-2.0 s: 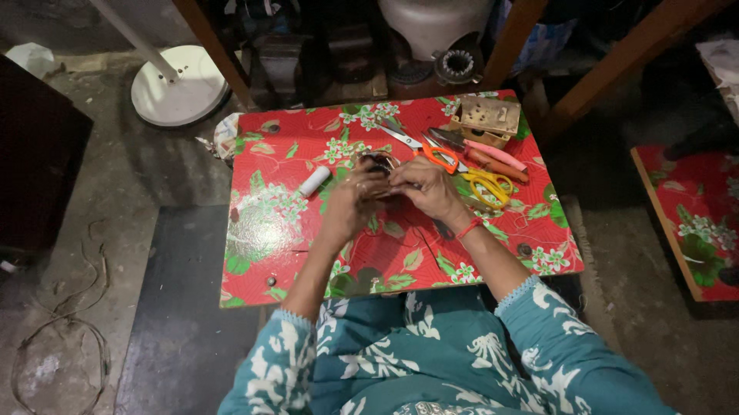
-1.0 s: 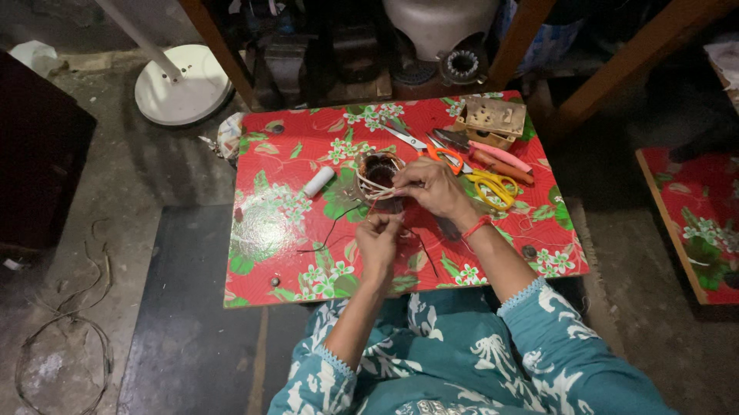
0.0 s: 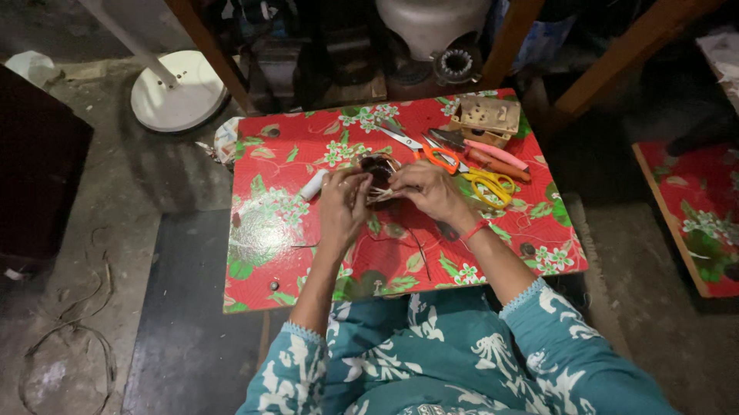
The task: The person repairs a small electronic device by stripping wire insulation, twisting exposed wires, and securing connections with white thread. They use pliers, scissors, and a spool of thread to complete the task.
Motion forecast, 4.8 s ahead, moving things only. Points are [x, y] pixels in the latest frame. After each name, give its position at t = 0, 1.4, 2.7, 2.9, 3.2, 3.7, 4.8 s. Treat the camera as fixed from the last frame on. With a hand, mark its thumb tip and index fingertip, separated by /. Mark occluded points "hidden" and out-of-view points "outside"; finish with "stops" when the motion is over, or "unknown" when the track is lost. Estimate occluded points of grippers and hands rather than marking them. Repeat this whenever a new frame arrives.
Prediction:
left hand: [368, 183]/[368, 176] [352, 184]/[349, 162] [376, 198]/[377, 189] [373, 194]/[373, 187] [375, 194]/[375, 181] [372, 196]/[380, 183] [383, 199]/[380, 194]

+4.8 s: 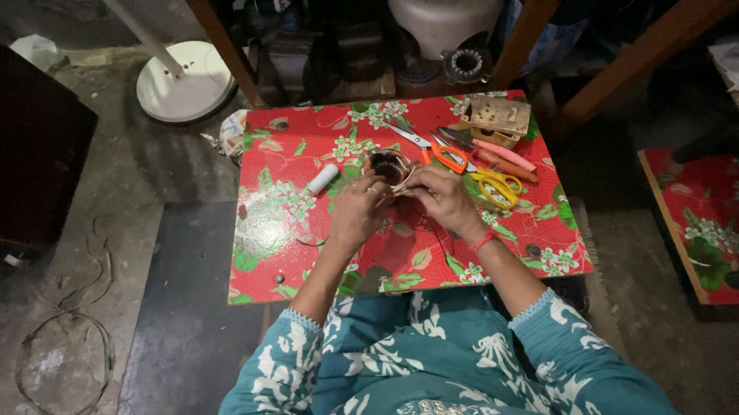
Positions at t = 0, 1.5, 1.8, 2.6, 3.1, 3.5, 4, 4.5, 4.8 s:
length of white thread: hidden hidden hidden hidden hidden [523, 286] [523, 286] [474, 233] [541, 229]
left hand: [390, 197]/[387, 192] [380, 204]/[391, 185] [381, 210]/[388, 188] [389, 207]/[394, 179] [390, 207]/[395, 180] [388, 209]/[394, 180] [389, 203]/[395, 178] stops
right hand: [414, 191]/[411, 182] [409, 193]/[406, 188] [406, 192]/[402, 189] [408, 194]/[405, 187] [431, 191]/[430, 178] [437, 211]/[443, 189] [400, 226]/[403, 205] [449, 214]/[445, 207] [538, 206]/[536, 204]

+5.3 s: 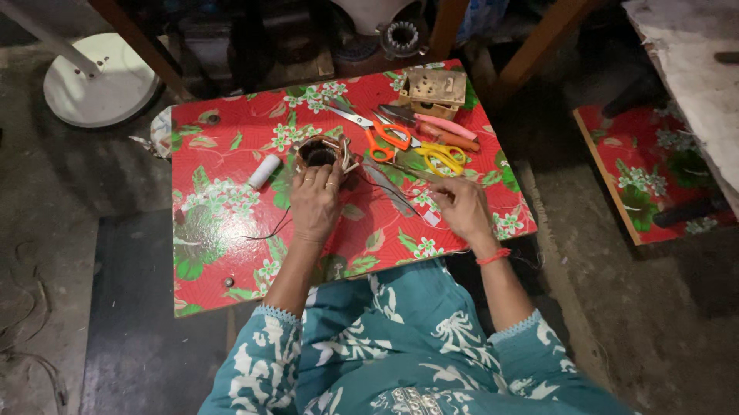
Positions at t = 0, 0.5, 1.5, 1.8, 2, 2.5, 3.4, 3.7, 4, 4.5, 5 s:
length of white thread: [445, 198] [443, 198] [442, 195] [442, 200] [430, 214] [437, 200] [378, 193] [371, 178] [368, 158] [359, 166] [415, 179]
left hand: [333, 185]/[336, 162] [334, 184]/[336, 160] [335, 191]/[340, 163] [341, 180]/[339, 170] [343, 180]/[340, 175] [339, 185]/[342, 162] [337, 177]/[336, 167] [317, 150]/[316, 143] [312, 148]/[314, 143] [316, 153]/[317, 147] [334, 168]/[330, 161]
right hand: [434, 194]/[434, 188] [426, 198]/[435, 197] [434, 198]/[440, 195] [443, 204]/[444, 201] [435, 220]/[441, 216] [443, 199]/[444, 189] [385, 199]/[384, 198] [373, 185]/[374, 184] [357, 175]/[361, 174] [353, 173]/[355, 174] [351, 180]/[353, 178]

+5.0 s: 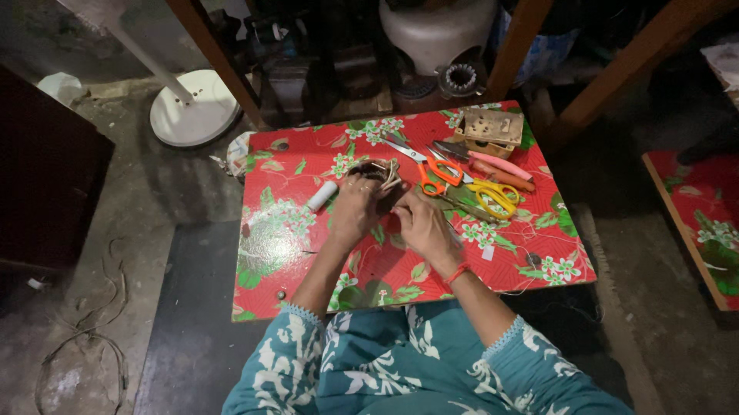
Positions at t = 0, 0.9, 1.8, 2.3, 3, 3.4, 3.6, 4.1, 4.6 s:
length of white thread: [462, 214] [447, 219] [454, 212] [437, 210] [415, 208] [408, 201] [422, 205] [475, 177] [567, 226]
left hand: [383, 196]/[380, 188] [386, 201]/[385, 192] [386, 207]/[387, 185] [381, 209]/[383, 188] [378, 209]/[385, 186] [380, 210]/[387, 187] [379, 211]/[388, 190] [384, 207]/[390, 187] [379, 211]/[387, 187]
right hand: [398, 208]/[400, 206] [396, 212]/[395, 203] [402, 206]/[406, 199] [397, 176]/[393, 169] [382, 185]/[371, 183] [401, 165]/[388, 160] [422, 161]/[412, 152] [557, 155]/[556, 136] [686, 137]/[703, 116]

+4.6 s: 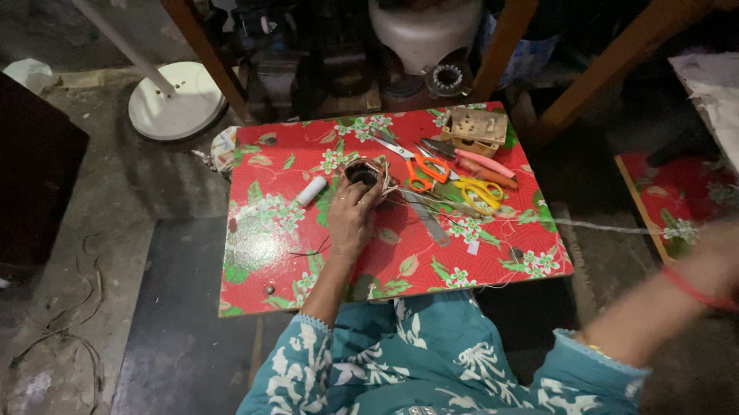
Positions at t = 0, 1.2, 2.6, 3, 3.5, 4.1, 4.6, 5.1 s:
length of white thread: [554, 221] [407, 190] [413, 206] [412, 205] [464, 144] [416, 204] stops
right hand: [665, 139]/[681, 119] [409, 189]/[416, 189] [396, 179]/[392, 191] [392, 181]/[393, 188] [534, 117]/[532, 115] [397, 178]/[401, 181] [397, 176]/[407, 183] [399, 172]/[404, 178]

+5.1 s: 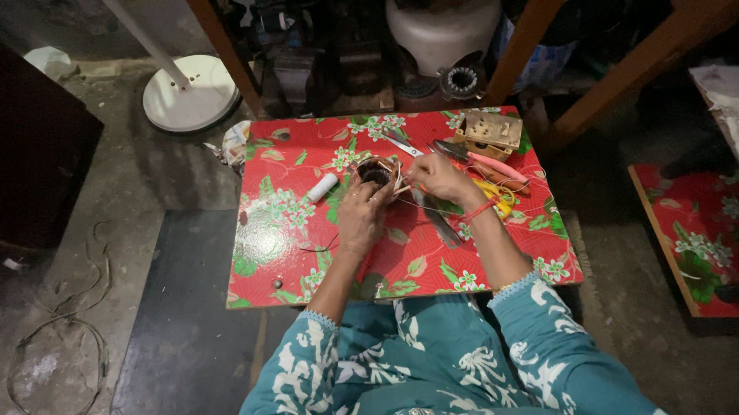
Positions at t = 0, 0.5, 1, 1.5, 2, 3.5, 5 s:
length of white thread: [425, 205] [431, 176] [476, 137] [451, 200] [446, 222] [427, 237] [426, 213]
right hand: [410, 172]/[415, 179] [452, 138]/[454, 151] [554, 88]/[551, 107] [462, 198]/[471, 193] [452, 238]/[457, 236] [439, 197]/[440, 184] [406, 181]/[411, 183]

